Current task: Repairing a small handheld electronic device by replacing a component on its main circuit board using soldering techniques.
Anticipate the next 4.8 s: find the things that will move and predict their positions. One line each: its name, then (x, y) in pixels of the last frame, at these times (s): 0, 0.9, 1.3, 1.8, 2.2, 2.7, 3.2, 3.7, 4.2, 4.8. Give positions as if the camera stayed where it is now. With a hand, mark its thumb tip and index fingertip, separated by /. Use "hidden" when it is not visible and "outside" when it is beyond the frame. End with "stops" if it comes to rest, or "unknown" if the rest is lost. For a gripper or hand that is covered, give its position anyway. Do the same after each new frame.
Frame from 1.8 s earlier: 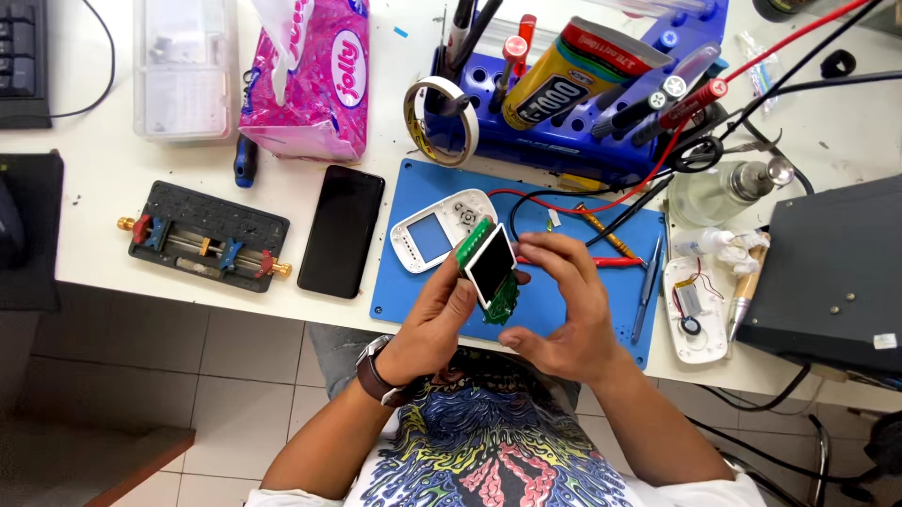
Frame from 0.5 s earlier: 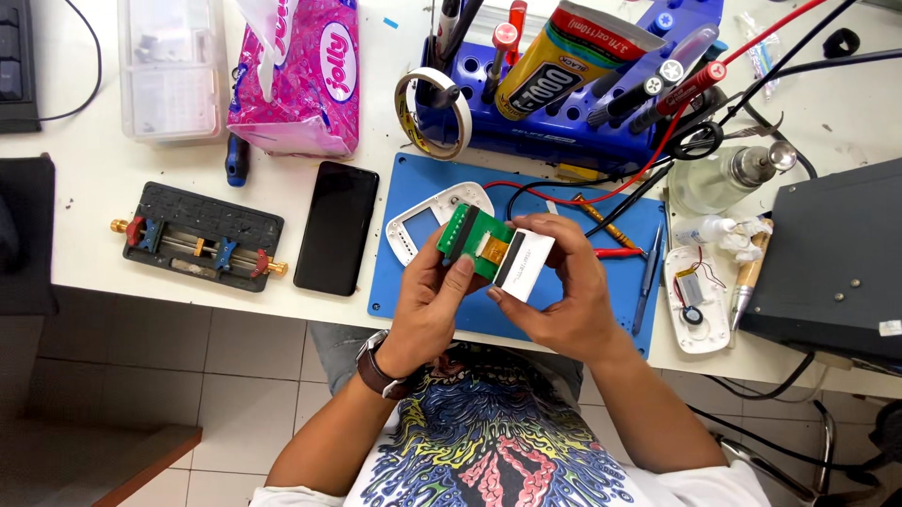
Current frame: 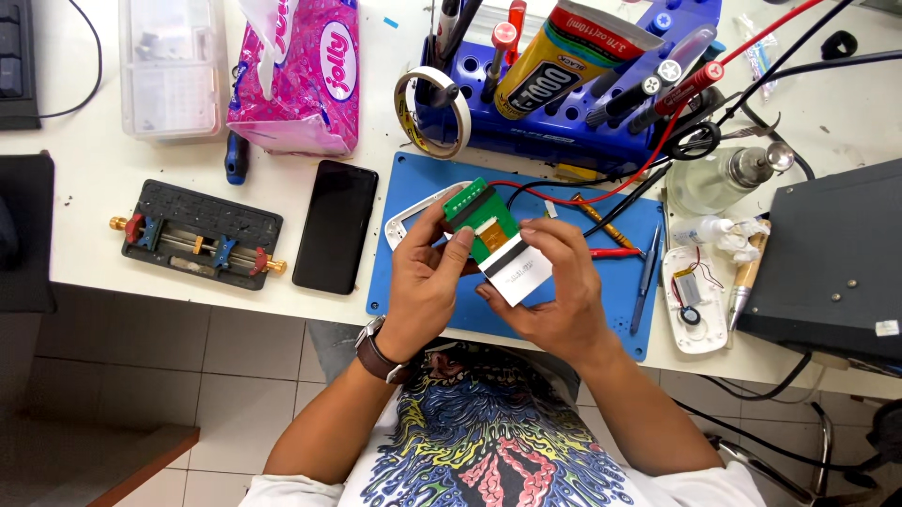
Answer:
green circuit board: (483, 225) (497, 239) (488, 245) (487, 246) (493, 247) (490, 250) (489, 251) (488, 250) (482, 249) (468, 239)
small LCD screen with ribbon cable: (516, 272) (499, 294) (490, 301) (490, 303) (495, 302) (492, 307) (495, 309) (496, 307) (494, 299) (493, 278)
left hand: (466, 232)/(463, 186) (472, 258)/(483, 244) (466, 264)/(478, 256) (468, 267)/(476, 264) (475, 269)/(482, 266) (471, 270)/(477, 264) (471, 274)/(480, 270) (468, 270)/(474, 260) (464, 265)/(463, 234) (456, 255)/(448, 212)
right hand: (486, 285)/(525, 229) (521, 258)/(516, 248) (509, 265)/(505, 257) (505, 267)/(500, 259) (511, 271)/(508, 259) (508, 271)/(505, 263) (508, 270)/(505, 268) (511, 267)/(506, 268) (510, 262)/(504, 248) (492, 272)/(499, 236)

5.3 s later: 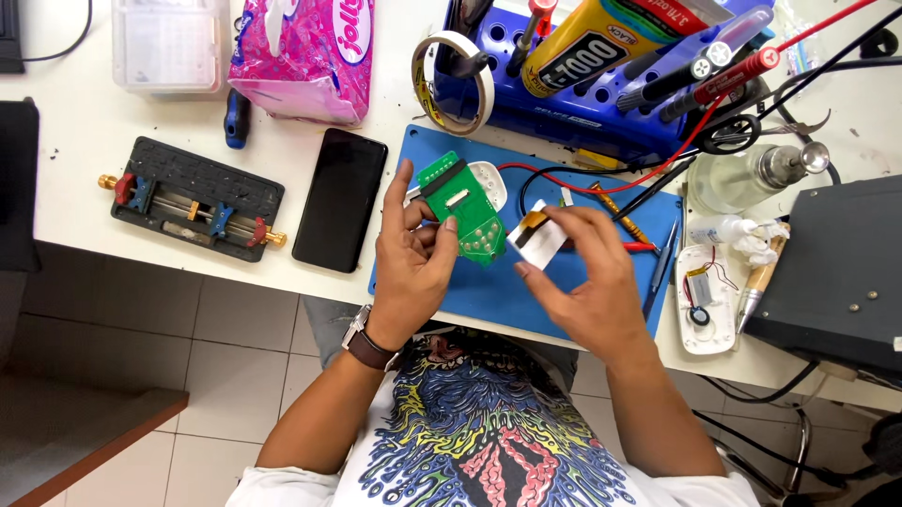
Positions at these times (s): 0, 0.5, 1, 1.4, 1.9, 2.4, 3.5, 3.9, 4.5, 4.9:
green circuit board: (461, 208) (505, 239) (508, 251) stops
small LCD screen with ribbon cable: (538, 238) (551, 212) stops
left hand: (445, 223)/(402, 163) (485, 245)/(476, 187) (492, 251)/(494, 201) (489, 249)/(495, 205) (489, 249)/(497, 209) (487, 250)/(492, 209) (492, 251)/(490, 240) (490, 251)/(490, 240) (490, 254)/(489, 246) (489, 257)/(481, 235)
right hand: (517, 264)/(538, 211) (530, 240)/(532, 219) (516, 249)/(517, 235) (513, 248)/(515, 236) (517, 254)/(517, 237) (520, 256)/(521, 236) stops

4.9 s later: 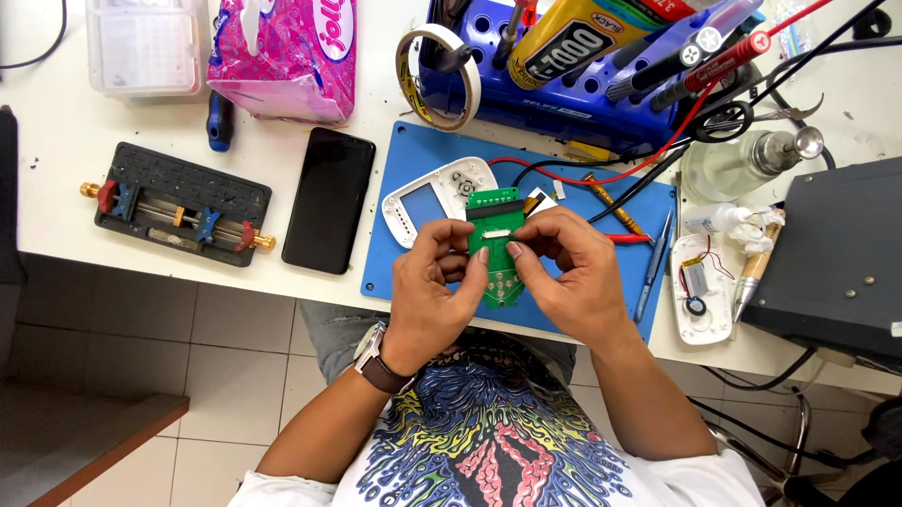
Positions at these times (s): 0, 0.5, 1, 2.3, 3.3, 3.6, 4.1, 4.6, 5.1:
green circuit board: (498, 246) (505, 248) (484, 226) (491, 254) (527, 256) (525, 255) (531, 252) (537, 250) (531, 238)
left hand: (481, 254)/(473, 232) (483, 260)/(459, 196) (462, 230)/(452, 196) (486, 289)/(443, 177) (478, 247)/(487, 229) (475, 246)/(488, 230) (484, 258)/(495, 241) (484, 251)/(483, 211) (482, 243)/(477, 228)
right hand: (513, 246)/(517, 238) (514, 246)/(538, 216) (507, 252)/(509, 233) (503, 283)/(515, 207) (525, 290)/(580, 209) (520, 290)/(589, 194) (525, 281)/(580, 178) (529, 282)/(582, 199) (525, 263)/(573, 203)

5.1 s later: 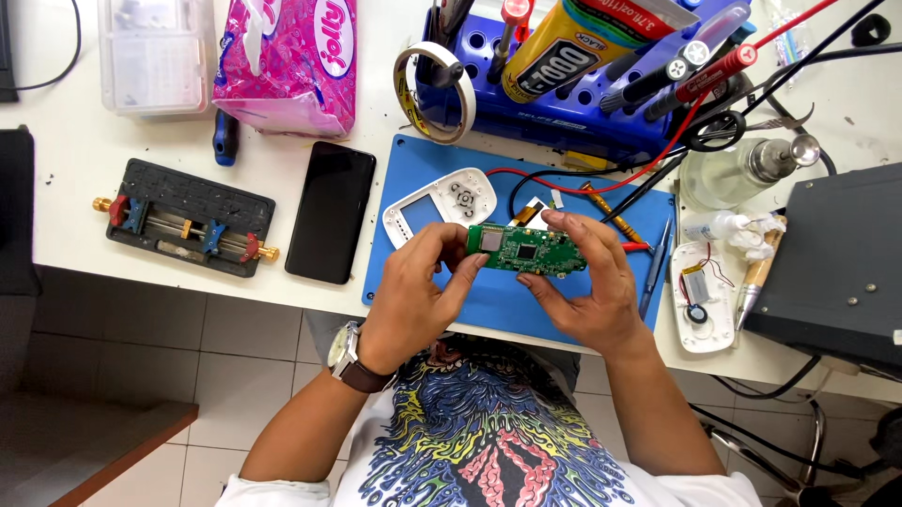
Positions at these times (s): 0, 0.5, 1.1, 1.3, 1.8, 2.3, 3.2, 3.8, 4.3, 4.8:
green circuit board: (526, 251) (524, 249) (514, 244) (513, 243) (497, 262) (499, 236) (455, 200) (448, 194) stops
white front casing with screen window: (440, 208) (440, 208) (440, 208) (440, 208) (443, 207) (435, 200) (430, 188) (440, 207) (436, 207) (428, 206)
left hand: (478, 256)/(472, 241) (479, 261)/(472, 255) (468, 248)/(466, 217) (468, 251)/(454, 210) (450, 241)/(430, 190) (448, 232)/(412, 175) (448, 233)/(425, 170) (454, 227)/(417, 178) (461, 226)/(424, 179) (504, 250)/(483, 210)
right hand: (521, 275)/(566, 217) (521, 265)/(574, 216) (510, 275)/(618, 194) (509, 274)/(591, 186) (505, 296)/(532, 216) (498, 266)/(529, 198) (451, 226)/(449, 161) (519, 246)/(522, 191) (528, 246)/(552, 203) (529, 243)/(557, 204)

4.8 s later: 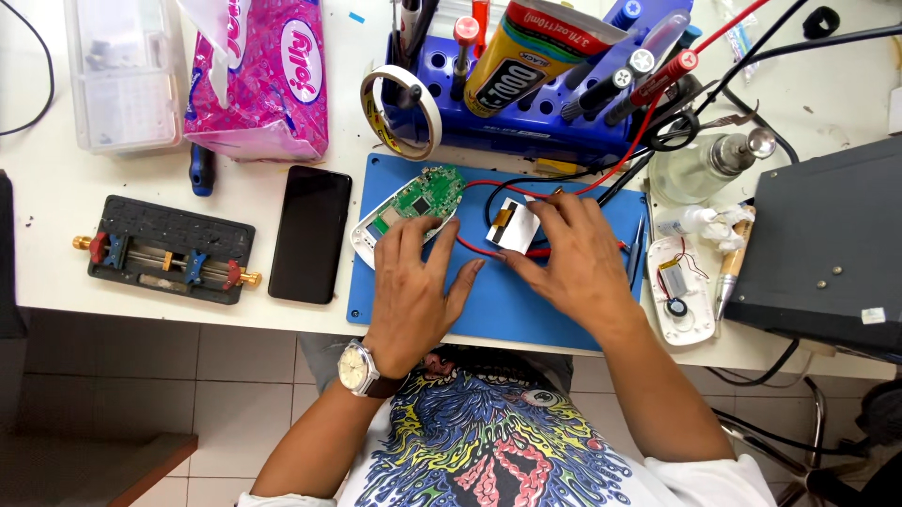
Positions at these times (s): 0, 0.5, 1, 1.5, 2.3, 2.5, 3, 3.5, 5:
small LCD screen with ribbon cable: (514, 227) (562, 250) (601, 257) (680, 287) (699, 315) (688, 312) (698, 327) (692, 291) (683, 291)
red multimeter probe with lead: (541, 253) (541, 253) (541, 253) (541, 253) (541, 253) (541, 253) (541, 253) (541, 253) (607, 219)
left hand: (479, 258)/(455, 221) (511, 260)/(492, 263) (579, 277)/(574, 222) (627, 297)/(613, 295) (655, 321)/(655, 294) (656, 323)/(656, 295) (661, 323)/(667, 291) (645, 315)/(617, 309) (441, 231)/(409, 189)
right hand: (505, 249)/(529, 209) (547, 271)/(576, 221) (611, 277)/(619, 230) (742, 294)/(679, 276) (674, 319)/(741, 284) (666, 325)/(722, 287) (680, 332)/(738, 296) (676, 299)/(732, 273) (550, 216)/(545, 213)

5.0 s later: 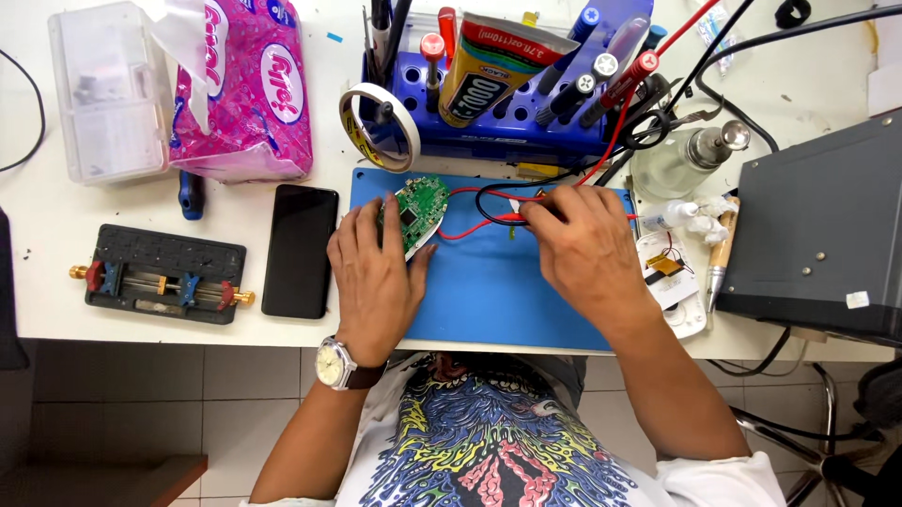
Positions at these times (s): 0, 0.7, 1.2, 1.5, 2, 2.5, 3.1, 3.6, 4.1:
green circuit board: (414, 211) (417, 211) (436, 235) (387, 213) (354, 233) (372, 231) (388, 237) (388, 238) (407, 243)
white front casing with screen window: (406, 231) (409, 225) (440, 242) (430, 249) (407, 208) (402, 200) (402, 200) (394, 206) (393, 201)
red multimeter probe with lead: (592, 218) (581, 223) (578, 246) (578, 246) (578, 246) (578, 246) (600, 242) (584, 253) (609, 254)
black multimeter probe with lead: (609, 176) (598, 184) (583, 200) (583, 200) (583, 200) (583, 200) (594, 200) (590, 205) (606, 198)
left hand: (427, 240)/(393, 201) (452, 223)/(409, 184) (459, 263)/(430, 209) (423, 237)/(375, 180) (367, 246)/(317, 198) (337, 225)/(386, 205) (345, 217)/(407, 205) (354, 222)/(408, 211) (374, 225)/(429, 215)
right hand: (532, 219)/(527, 216) (505, 258)/(503, 215) (443, 272)/(442, 189) (451, 271)/(452, 199) (422, 238)/(441, 180) (428, 250)/(434, 167) (476, 233)/(467, 192) (430, 230)/(426, 174) (472, 243)/(475, 188)

